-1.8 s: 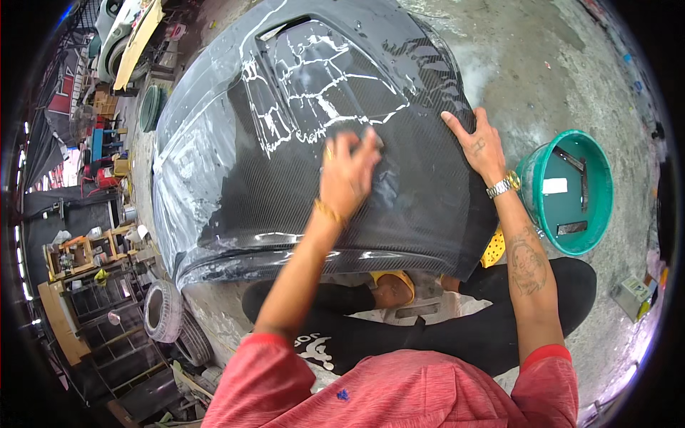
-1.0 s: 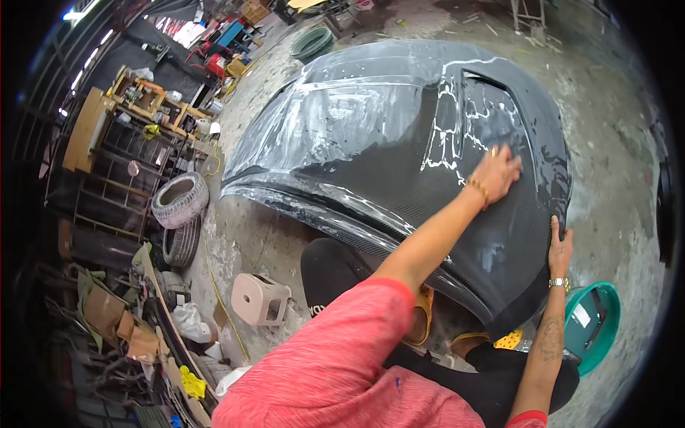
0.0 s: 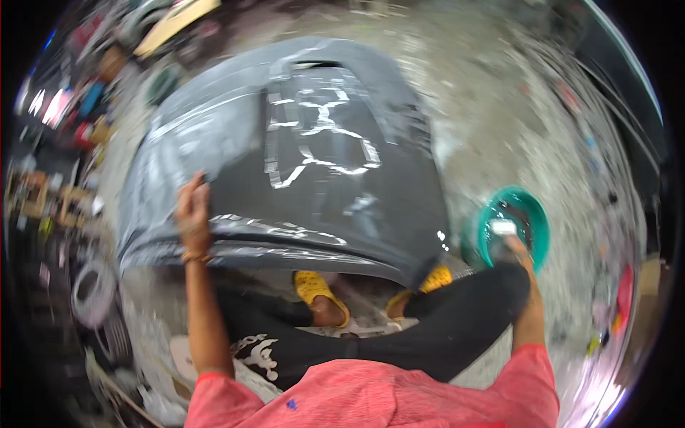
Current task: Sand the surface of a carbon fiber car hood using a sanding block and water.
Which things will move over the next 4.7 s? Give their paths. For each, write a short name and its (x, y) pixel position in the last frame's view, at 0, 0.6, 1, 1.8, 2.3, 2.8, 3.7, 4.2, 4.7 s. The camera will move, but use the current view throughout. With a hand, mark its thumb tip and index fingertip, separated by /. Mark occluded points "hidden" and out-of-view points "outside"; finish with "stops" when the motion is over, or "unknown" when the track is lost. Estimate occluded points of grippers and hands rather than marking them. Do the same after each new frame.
wooden sanding block: (202, 198) (230, 212) (308, 258) (368, 170) (389, 193) (440, 194) (397, 227) (414, 248) (410, 243)
dark sandpaper sheet: (203, 196) (230, 210) (308, 256) (368, 167) (390, 191) (442, 185) (401, 228) (419, 250) (415, 244)
left hand: (201, 187)/(200, 173) (226, 204)/(217, 192) (302, 250)/(283, 230) (371, 164)/(357, 151) (391, 176)/(395, 175) (443, 164)/(448, 165) (414, 244)/(430, 236) (431, 267)/(446, 258) (426, 264)/(448, 253)
right hand: (510, 238)/(501, 234) (358, 131)/(349, 122) (315, 161)/(313, 119) (574, 156)/(580, 163) (521, 230)/(520, 233) (551, 204)/(546, 212) (469, 171)/(478, 164) (472, 177)/(485, 178) (488, 170)/(493, 166)

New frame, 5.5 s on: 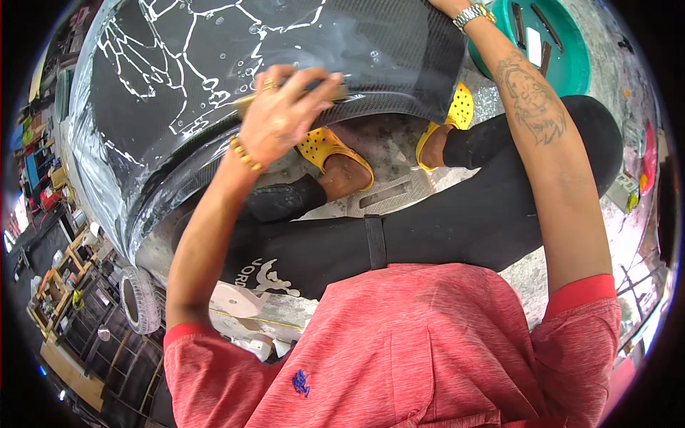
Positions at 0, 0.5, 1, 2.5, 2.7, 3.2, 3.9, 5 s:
wooden sanding block: (291, 98) (292, 97) (343, 88) (370, 116) (309, 120) (325, 120) (308, 123) (356, 97)
dark sandpaper sheet: (300, 92) (302, 92) (352, 84) (378, 110) (316, 116) (331, 118) (315, 119) (367, 92)
left hand: (323, 106)/(341, 78) (324, 107)/(347, 78) (380, 102)/(404, 75) (374, 129)/(390, 106) (345, 130)/(358, 105) (358, 133)/(371, 108) (342, 133)/(362, 110) (386, 116)/(401, 87)

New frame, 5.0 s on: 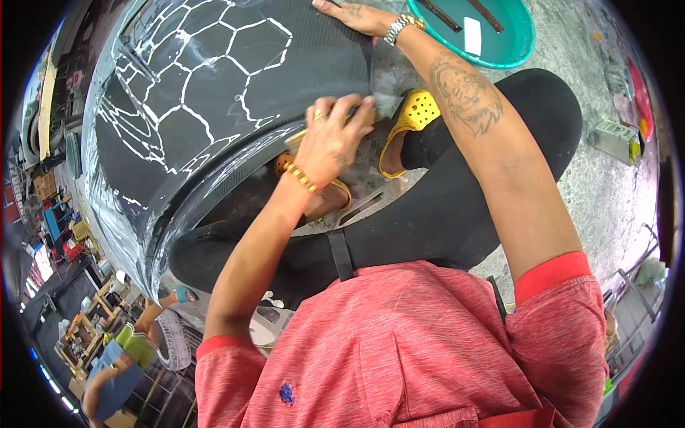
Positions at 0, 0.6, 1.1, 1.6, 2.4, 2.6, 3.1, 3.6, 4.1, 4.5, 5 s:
wooden sanding block: (326, 125) (307, 121) (321, 147) (302, 101) (311, 109) (308, 110) (317, 113) (273, 105) (285, 104) (291, 100) (309, 100)
dark sandpaper sheet: (335, 118) (313, 111) (326, 137) (308, 96) (311, 106) (305, 99) (315, 98) (290, 76) (314, 101) (312, 88) (311, 93)
left hand: (359, 135)/(364, 105) (337, 119)/(340, 88) (345, 133)/(348, 103) (332, 99)/(339, 69) (322, 123)/(314, 96) (284, 96)/(311, 88) (293, 101)/(322, 84) (262, 95)/(263, 76) (277, 92)/(274, 73) (280, 88)/(277, 69) (279, 93)/(299, 78)
right hand: (310, 2)/(329, 11) (289, 6)/(299, 38) (294, 2)/(314, 16) outside (488, 12)/(483, 16) outside (320, 74)/(323, 60) (318, 63)/(324, 52) (310, 85)/(310, 79) (311, 58)/(315, 59) (314, 57)/(313, 67)

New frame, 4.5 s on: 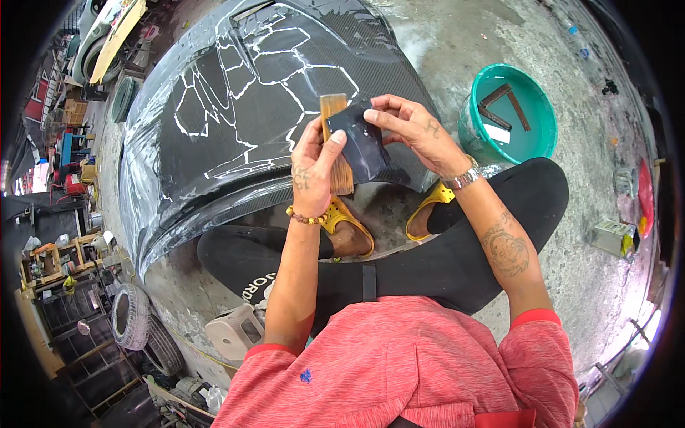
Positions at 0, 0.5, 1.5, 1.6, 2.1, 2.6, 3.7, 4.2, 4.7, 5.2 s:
wooden sanding block: (337, 144) (352, 151) (352, 159) (352, 157) (361, 156) (363, 147) (337, 189) (302, 188) (354, 175) (338, 185)
dark sandpaper sheet: (360, 141) (356, 146) (354, 153) (354, 150) (358, 148) (361, 141) (343, 188) (315, 185) (362, 174) (345, 182)
left hand: (333, 130)/(335, 112) (328, 134)/(350, 128) (340, 141)/(356, 141) (347, 143)/(355, 136) (373, 161)/(350, 124) (369, 156)/(355, 124) (354, 204)/(375, 184) (332, 203)/(350, 183) (380, 184)/(394, 162) (353, 197)/(365, 170)
right hand: (369, 114)/(371, 116) (371, 114)/(366, 123) (372, 122)/(368, 126) (372, 126)/(363, 125) (377, 158)/(366, 129) (377, 143)/(365, 127) (519, 156)/(518, 141) (518, 146)/(518, 137) (515, 138)/(517, 139) (522, 135)/(524, 147)

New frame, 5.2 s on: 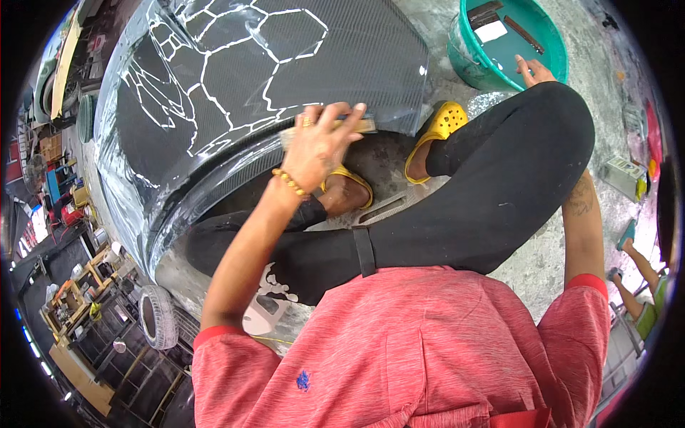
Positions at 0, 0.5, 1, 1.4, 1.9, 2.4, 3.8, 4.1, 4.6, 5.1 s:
wooden sanding block: (329, 132) (284, 151) (281, 150) (286, 153) (345, 135) (301, 140) (297, 130) (279, 143) (308, 123) (297, 126)
dark sandpaper sheet: (335, 127) (287, 146) (285, 146) (289, 149) (349, 130) (304, 135) (312, 125) (291, 138) (319, 118) (308, 122)
left hand: (347, 140)/(354, 110) (310, 149)/(305, 123) (311, 148)/(309, 126) (317, 148)/(317, 129) (359, 136)/(361, 120) (313, 139)/(310, 122) (323, 135)/(328, 117) (311, 141)/(313, 126) (335, 125)/(338, 109) (324, 133)/(327, 117)
right hand: (517, 56)/(521, 68) (529, 55)/(532, 69) (536, 60)/(540, 75) (535, 53)/(539, 67) (535, 52)/(539, 67) (549, 59)/(551, 71) (541, 63)/(544, 81) (543, 64)/(544, 80) (540, 56)/(540, 72) (536, 64)/(538, 82)

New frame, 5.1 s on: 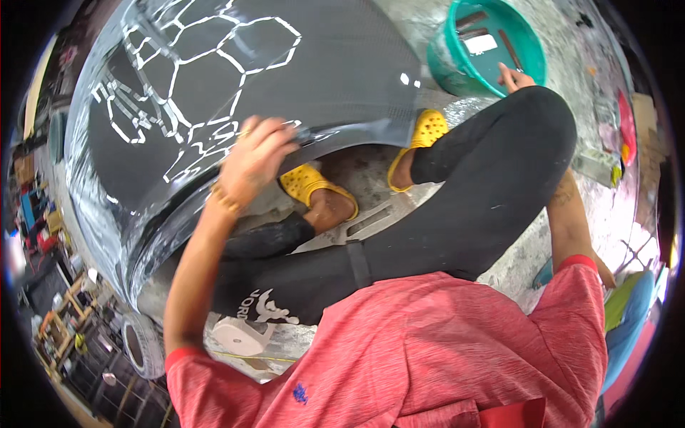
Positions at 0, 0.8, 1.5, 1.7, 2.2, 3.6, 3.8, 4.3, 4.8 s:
wooden sanding block: (264, 142) (300, 89) (295, 136) (304, 97) (313, 81) (283, 110) (274, 154) (332, 128) (288, 29)
dark sandpaper sheet: (276, 138) (305, 86) (302, 134) (311, 95) (320, 76) (287, 106) (282, 149) (341, 125) (294, 21)
left hand: (292, 148)/(295, 131) (325, 90)/(338, 65) (313, 139)/(332, 112) (324, 103)/(342, 81) (342, 95)/(356, 73) (292, 110)/(301, 84) (302, 158)/(315, 130) (342, 146)/(357, 119) (314, 31)/(315, 12)
right hand: (499, 62)/(501, 78) (443, 63)/(451, 73) (439, 62)/(448, 74) (440, 56)/(450, 68) (442, 57)/(452, 66) (459, 72)/(468, 85) (460, 70)/(468, 81) (471, 73)/(478, 87) (460, 80)/(469, 92)

